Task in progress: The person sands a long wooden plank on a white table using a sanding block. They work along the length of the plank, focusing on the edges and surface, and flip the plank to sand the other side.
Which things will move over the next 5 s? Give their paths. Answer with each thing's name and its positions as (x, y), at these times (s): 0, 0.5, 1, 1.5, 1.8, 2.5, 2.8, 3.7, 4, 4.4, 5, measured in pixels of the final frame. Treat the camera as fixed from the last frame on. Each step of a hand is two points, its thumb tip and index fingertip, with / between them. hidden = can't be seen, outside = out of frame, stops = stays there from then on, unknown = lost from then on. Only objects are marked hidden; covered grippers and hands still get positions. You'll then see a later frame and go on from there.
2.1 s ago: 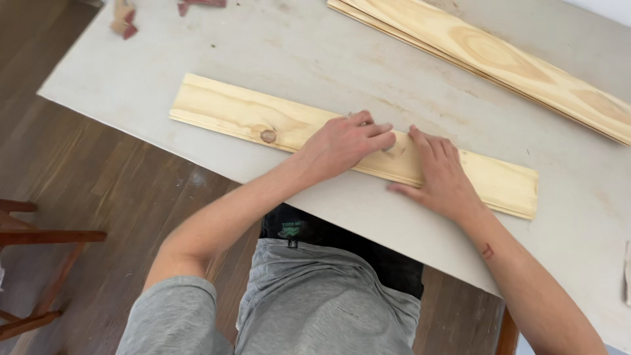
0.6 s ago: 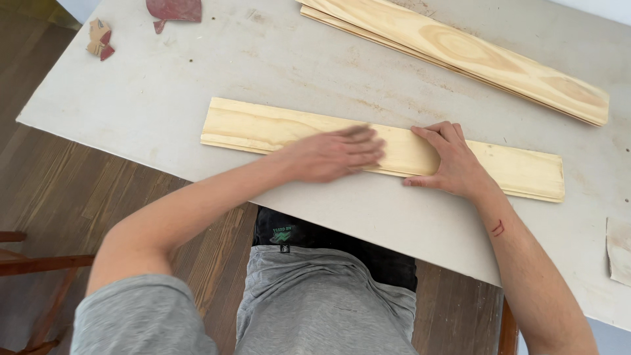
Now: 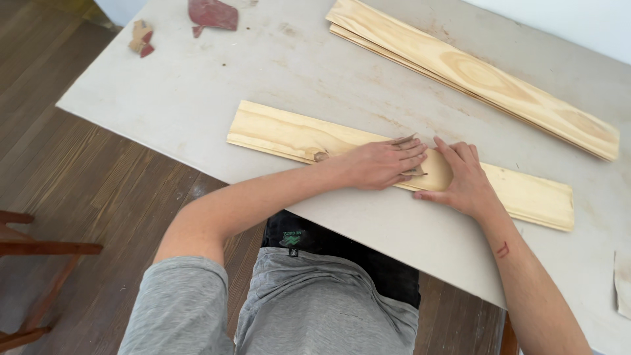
pine plank with round knot: (402, 166) (404, 165) (410, 168) (408, 165) (413, 167) (401, 164) (440, 172) (451, 180) (469, 151) (513, 166) (527, 165)
folded piece of sandpaper: (410, 161) (325, 135) (390, 158) (305, 117) (273, 112) (269, 117) (293, 129) (351, 167) (299, 133) (341, 153) (345, 149)
left hand: (411, 179)/(424, 159) (332, 156)/(346, 136) (390, 178)/(402, 164) (318, 140)/(330, 119) (287, 126)/(285, 102) (293, 138)/(296, 116) (309, 145)/(308, 119) (353, 193)/(379, 182) (313, 163)/(332, 135) (329, 160)/(348, 129) (361, 185)/(376, 135)
right hand: (416, 199)/(434, 141) (415, 197)/(429, 149) (414, 196)/(428, 147) (416, 200)/(429, 150) (411, 194)/(428, 144) (414, 191)/(433, 147) (423, 194)/(435, 149) (386, 197)/(379, 138) (421, 183)/(398, 119) (387, 190)/(376, 124) (399, 188)/(390, 119)

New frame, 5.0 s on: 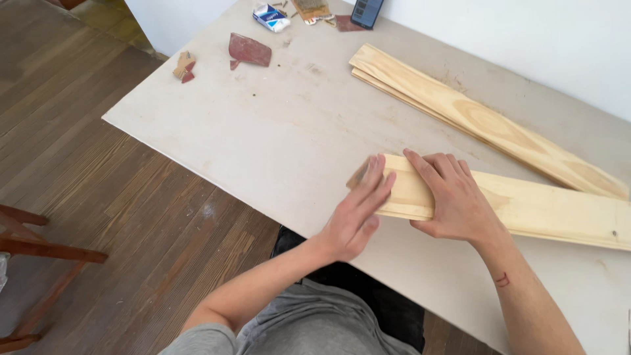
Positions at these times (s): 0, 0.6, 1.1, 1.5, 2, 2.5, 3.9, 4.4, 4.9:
pine plank with round knot: (537, 211) (545, 213) (546, 218) (546, 220) (544, 222) (544, 224) (549, 224) stops
folded piece of sandpaper: (365, 179) (374, 187) (383, 206) (378, 187) (369, 174) (370, 164) (383, 200) (386, 204) (375, 173)
left hand: (378, 214)/(394, 170) (385, 226)/(408, 193) (386, 250)/(415, 214) (380, 230)/(409, 194) (380, 210)/(402, 171) (373, 192)/(394, 155) (382, 245)/(416, 217) (383, 253)/(419, 224) (379, 197)/(402, 166)
right hand: (411, 223)/(406, 157) (417, 222)/(410, 154) (427, 229)/(410, 163) (429, 235)/(413, 165) (430, 232)/(413, 165) (429, 235)/(410, 168) stops

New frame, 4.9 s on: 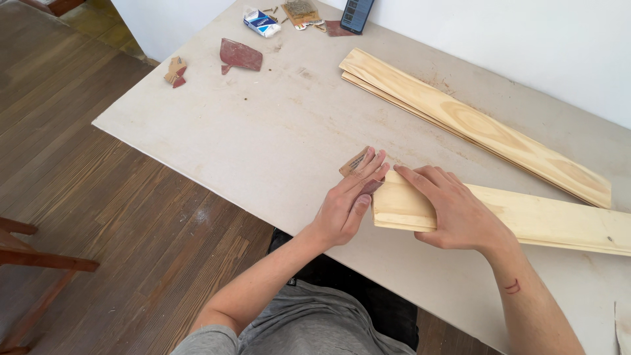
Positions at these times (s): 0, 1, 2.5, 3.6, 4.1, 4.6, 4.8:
pine plank with round knot: (532, 220) (547, 220) (547, 221) (544, 222) (540, 227) (542, 222) (535, 230)
folded piece of sandpaper: (363, 173) (370, 176) (369, 184) (374, 202) (370, 179) (370, 196) (365, 171)
left hand: (366, 196)/(389, 164) (375, 214)/(402, 180) (371, 233)/(393, 185) (374, 225)/(381, 175) (373, 201)/(385, 157) (367, 202)/(379, 158) (364, 185)/(378, 145)
right hand: (421, 233)/(398, 170) (428, 238)/(404, 169) (435, 245)/(409, 173) (420, 241)/(405, 168) (418, 237)/(402, 164) (419, 230)/(407, 153) (412, 236)/(401, 161)

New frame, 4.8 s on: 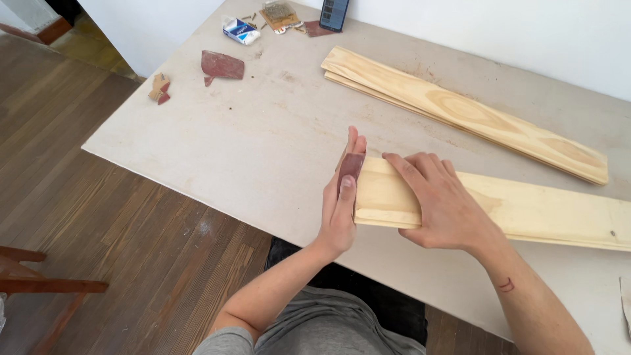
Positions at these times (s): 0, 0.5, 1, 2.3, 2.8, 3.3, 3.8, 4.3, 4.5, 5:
pine plank with round knot: (527, 212) (534, 208) (535, 212) (544, 211) (534, 218) (541, 210) (538, 212) (533, 212) (533, 214) (524, 224)
folded piece of sandpaper: (350, 169) (358, 183) (359, 185) (370, 201) (360, 172) (372, 203) (365, 192) (326, 202) (360, 186) (350, 179)
left hand: (349, 183)/(361, 142) (351, 189)/(358, 147) (359, 201)/(371, 157) (375, 218)/(389, 173) (359, 193)/(375, 150) (372, 224)/(387, 172) (365, 205)/(381, 162) (319, 217)/(341, 170) (367, 214)/(383, 168) (358, 216)/(382, 181)
right hand: (407, 230)/(389, 155) (411, 222)/(392, 151) (414, 225)/(395, 153) (421, 222)/(401, 151) (417, 230)/(395, 160) (422, 223)/(404, 149) (415, 222)/(396, 152) (413, 219)/(399, 147) (412, 224)/(395, 152) (401, 230)/(384, 163)

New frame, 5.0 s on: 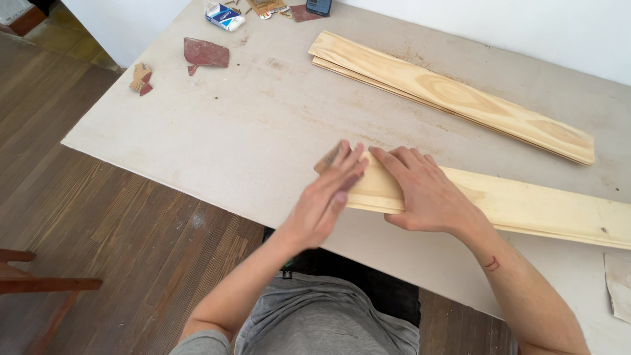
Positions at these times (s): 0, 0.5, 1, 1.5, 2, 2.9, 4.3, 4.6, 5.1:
pine plank with round knot: (513, 207) (483, 207) (474, 204) (453, 202) stops
folded piece of sandpaper: (339, 168) (322, 177) (315, 169) (330, 176) (343, 172) (308, 148) (308, 153) (331, 167) (325, 160)
left hand: (348, 204)/(372, 168) (339, 194)/(340, 169) (332, 196)/(347, 179) (338, 201)/(351, 173) (353, 202)/(363, 168) (338, 186)/(343, 153) (324, 170)/(332, 150) (345, 195)/(359, 178) (336, 179)/(350, 163)
right hand: (392, 217)/(374, 150) (339, 217)/(343, 159) (377, 216)/(381, 164) (353, 204)/(360, 154) (366, 206)/(373, 155) stops

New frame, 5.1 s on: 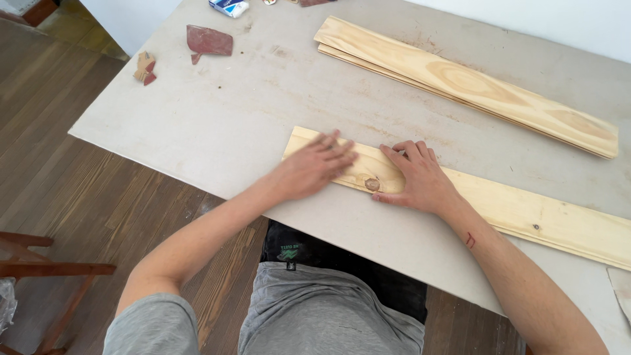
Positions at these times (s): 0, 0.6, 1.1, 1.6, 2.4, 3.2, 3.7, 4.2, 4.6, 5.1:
pine plank with round knot: (461, 198) (461, 198) (462, 199) (432, 187) stops
folded piece of sandpaper: (331, 154) (350, 161) (340, 156) (293, 137) (341, 168) (312, 179) (306, 163) (330, 176) (342, 183) (323, 179)
left hand: (342, 173)/(357, 157) (362, 190)/(378, 166) (349, 172)/(358, 143) (305, 154)/(314, 129) (343, 195)/(360, 175) (306, 180)/(333, 164) (298, 170)/(328, 160) (325, 183)/(349, 171) (325, 178)/(360, 170) (314, 181)/(340, 166)
right hand: (371, 199)/(382, 149) (374, 200)/(384, 150) (372, 199)/(383, 151) (384, 201)/(391, 150) stops

